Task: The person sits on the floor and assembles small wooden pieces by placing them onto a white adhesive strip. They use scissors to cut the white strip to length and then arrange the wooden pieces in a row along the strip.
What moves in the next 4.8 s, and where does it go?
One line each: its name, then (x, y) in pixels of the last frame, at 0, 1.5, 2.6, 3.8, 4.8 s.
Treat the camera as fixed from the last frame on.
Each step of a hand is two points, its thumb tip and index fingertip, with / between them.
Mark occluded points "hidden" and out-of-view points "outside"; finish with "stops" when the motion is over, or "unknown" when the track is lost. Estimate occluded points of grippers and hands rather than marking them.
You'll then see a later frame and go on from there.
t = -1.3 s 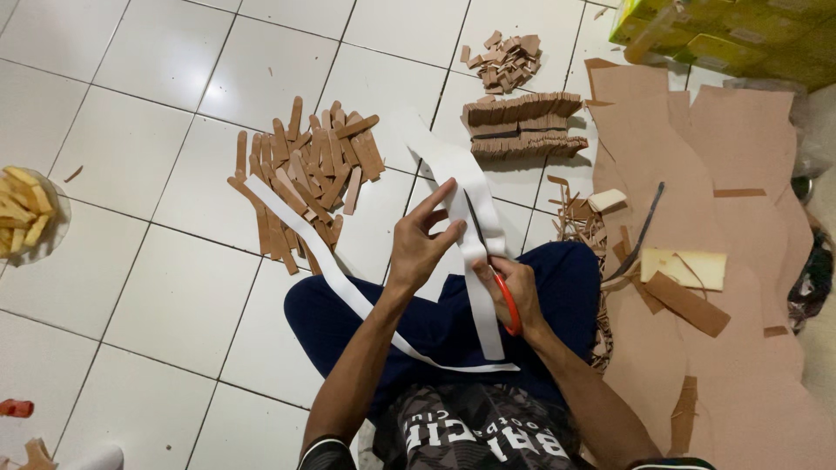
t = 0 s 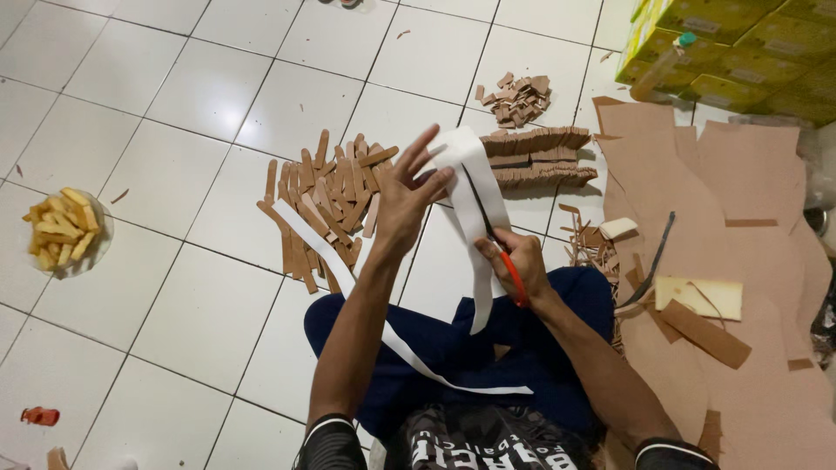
red-handled scissors: (500, 251) (499, 265) (497, 272) stops
white adhesive strip: (468, 196) (464, 191) (473, 215) (456, 215) (471, 243)
left hand: (455, 185)/(438, 136) (470, 221)/(453, 171) (472, 230)/(456, 180) (445, 193)/(425, 146) (461, 202)/(445, 157)
right hand: (477, 243)/(485, 254) (479, 256)/(491, 277) (475, 264)/(483, 280) stops

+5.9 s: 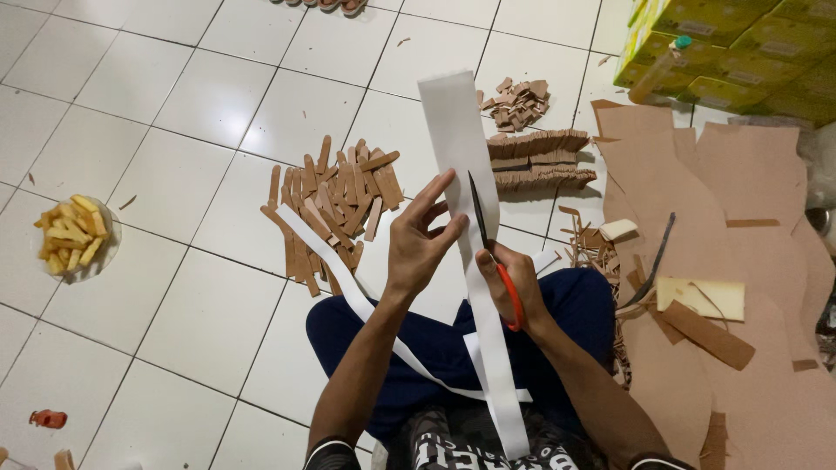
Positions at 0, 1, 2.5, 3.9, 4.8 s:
red-handled scissors: (494, 258) (496, 259) (500, 250) (438, 285) (632, 338)
white adhesive strip: (478, 281) (484, 305) (492, 325) (396, 357) (399, 348)
thin white offcut strip: hidden hidden (462, 288) (360, 214) (675, 232)
left hand: (467, 220)/(451, 171) (467, 213)/(457, 170) (477, 219)/(469, 174) (355, 306)/(360, 305) (348, 292)/(351, 291)
right hand: (479, 253)/(475, 267) (474, 252)/(478, 269) (480, 244)/(480, 260) (447, 294)/(440, 282) (613, 346)/(624, 331)

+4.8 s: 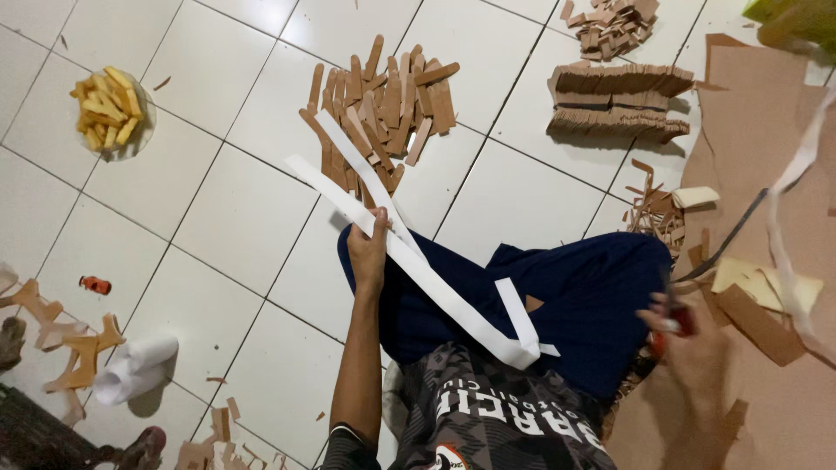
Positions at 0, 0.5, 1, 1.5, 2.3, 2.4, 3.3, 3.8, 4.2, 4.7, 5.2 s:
red-handled scissors: (671, 311) (457, 307) outside (652, 282) (562, 193) (556, 192) (602, 193) (598, 194) (598, 194) (598, 194) (609, 192)
white adhesive strip: (425, 277) (383, 286) (430, 226) (468, 231) (402, 209) (393, 221) (382, 227) (317, 222) (313, 235) (319, 235) (362, 220)
white adhesive strip: (402, 235) (402, 235) (773, 132) (796, 174) stops
flat brown wooden piece: hidden hidden hidden hidden hidden hidden hidden hidden hidden (499, 191) (516, 204)
left hand: (384, 213)/(385, 213) (319, 226)/(333, 219) (326, 170)/(342, 165) (413, 187)/(399, 169) (349, 221)/(342, 183) (371, 223)/(342, 174) (404, 190)/(375, 158) (430, 191)/(419, 174) (420, 141)/(411, 128) (478, 210)/(471, 194) (500, 205)/(504, 186)
right hand: (647, 314)/(663, 302) (451, 312)/(452, 298) (820, 240)/(834, 230) (620, 290)/(636, 268) (546, 205)/(563, 189) (542, 205)/(559, 189) (576, 202)/(587, 185) (504, 208)/(514, 189) (507, 221)/(516, 206) (496, 191)/(494, 192) (610, 215)/(626, 197)

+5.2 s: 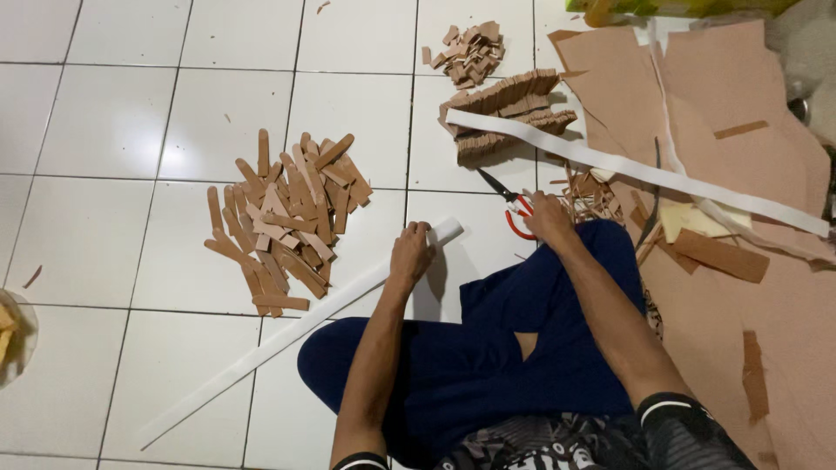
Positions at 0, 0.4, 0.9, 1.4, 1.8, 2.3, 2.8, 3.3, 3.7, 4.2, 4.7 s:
red-handled scissors: (515, 201) (569, 201) (575, 190) stops
flat brown wooden piece: (446, 240) (464, 243) (486, 247) (471, 257) (471, 255) (474, 255) (475, 256) (465, 237) (456, 227) (460, 228) (464, 229)
flat brown wooden piece: hidden hidden hidden hidden hidden hidden hidden hidden hidden (413, 251) (484, 225)
left hand: (431, 249)/(427, 230) (440, 245)/(438, 224) (441, 256)/(446, 239) (440, 263)/(446, 245) (440, 262)/(447, 244) (442, 265)/(452, 240) (444, 264)/(458, 239) (426, 237)/(420, 225) (357, 195)/(340, 196) (392, 245)/(392, 239) (389, 238)/(366, 224)
right hand: (527, 216)/(532, 196) (581, 225)/(583, 171) (478, 248)/(482, 238) (466, 254)/(468, 251) (468, 252)/(470, 250) (468, 250)/(472, 249) (468, 250)/(472, 248) (466, 253)/(451, 225) (460, 244)/(447, 223) (430, 237)/(431, 223) (490, 233)/(490, 226)

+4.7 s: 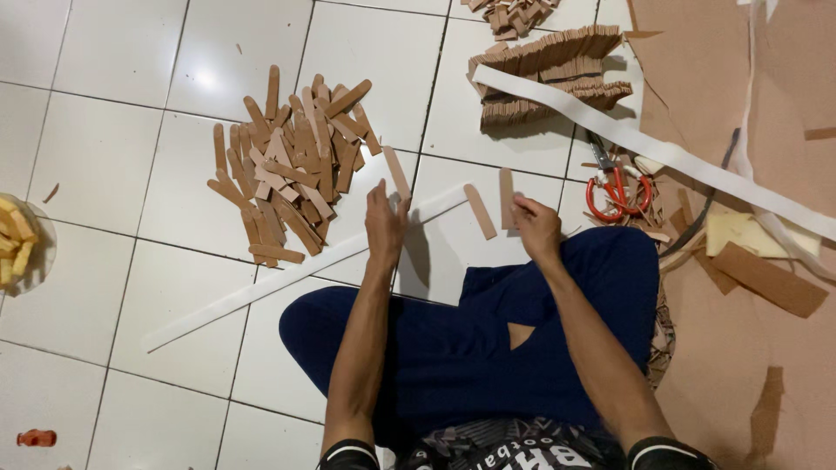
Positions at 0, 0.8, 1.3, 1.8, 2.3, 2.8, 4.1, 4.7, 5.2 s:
flat brown wooden piece: (507, 198) (469, 221) (474, 230) (469, 219) (468, 206) stops
flat brown wooden piece: (397, 174) (392, 179) (392, 179) (390, 170) (446, 195) (462, 228) (463, 228) (461, 216) (461, 216)
left hand: (405, 198)/(383, 181) (447, 234)/(449, 211) (453, 234)/(460, 205) (410, 197)/(398, 190) (448, 221)/(447, 215) (441, 230)/(443, 213) (443, 239)/(449, 210) (425, 190)/(418, 179) (354, 174)/(347, 168)
right hand: (512, 207)/(514, 199) (473, 227)/(478, 224) (474, 227)/(479, 225) (475, 228)/(483, 230) (469, 216)/(471, 212) (466, 225)/(470, 222) (464, 222)/(470, 220) (466, 212)/(475, 214) (470, 221)/(479, 222)

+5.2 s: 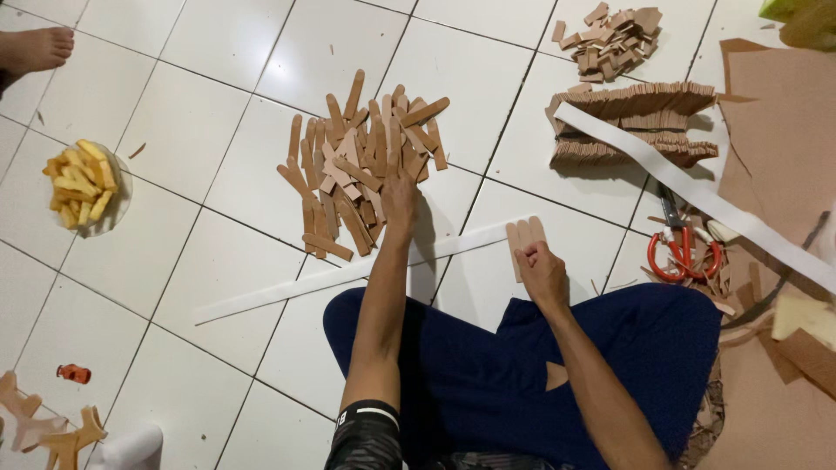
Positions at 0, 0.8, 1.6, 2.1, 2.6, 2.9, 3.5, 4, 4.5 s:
white adhesive strip: (363, 269) (363, 269) (363, 269) (363, 269) (369, 277) (362, 292) (361, 284) (370, 255) (357, 255)
flat brown wooden piece: hidden (545, 265) (507, 257) (507, 257) (509, 260) (512, 267) (506, 257) stops
left hand: (412, 185)/(406, 178) (480, 260)/(489, 236) (483, 263)/(489, 240) (481, 262)/(489, 236) (488, 270)/(501, 241) (488, 255)/(492, 237) (484, 249)/(490, 231) (497, 254)/(501, 235) (398, 196)/(396, 189)
right hand: (518, 253)/(527, 255) (537, 249)/(541, 245) (509, 255)/(512, 253) (508, 254)/(513, 251) (516, 257)/(526, 257) (521, 265)/(528, 257) (516, 255)/(521, 255) (522, 245)/(524, 237) (513, 246)/(516, 231)

